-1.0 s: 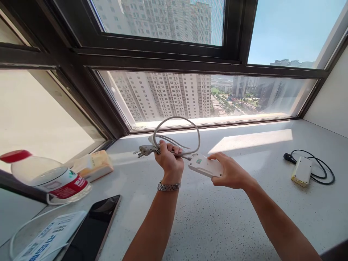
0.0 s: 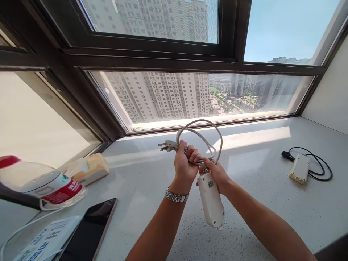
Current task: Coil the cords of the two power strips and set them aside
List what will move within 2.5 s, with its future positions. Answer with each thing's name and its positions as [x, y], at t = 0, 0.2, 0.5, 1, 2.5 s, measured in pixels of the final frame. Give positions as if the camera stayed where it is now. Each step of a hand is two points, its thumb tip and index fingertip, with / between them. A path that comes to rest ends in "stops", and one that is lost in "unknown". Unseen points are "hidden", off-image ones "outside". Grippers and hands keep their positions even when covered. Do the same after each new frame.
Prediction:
white power strip with grey cord: [210, 199] [213, 195] [220, 189] [259, 155] [267, 159]
left hand: [185, 138]/[185, 150] [188, 139]/[189, 150] [200, 149]/[200, 154] [210, 157]/[210, 161] [212, 159]/[211, 163]
right hand: [203, 156]/[200, 166] [210, 153]/[202, 154] [213, 152]/[207, 154] [253, 134]/[250, 141] [262, 158]/[266, 151]

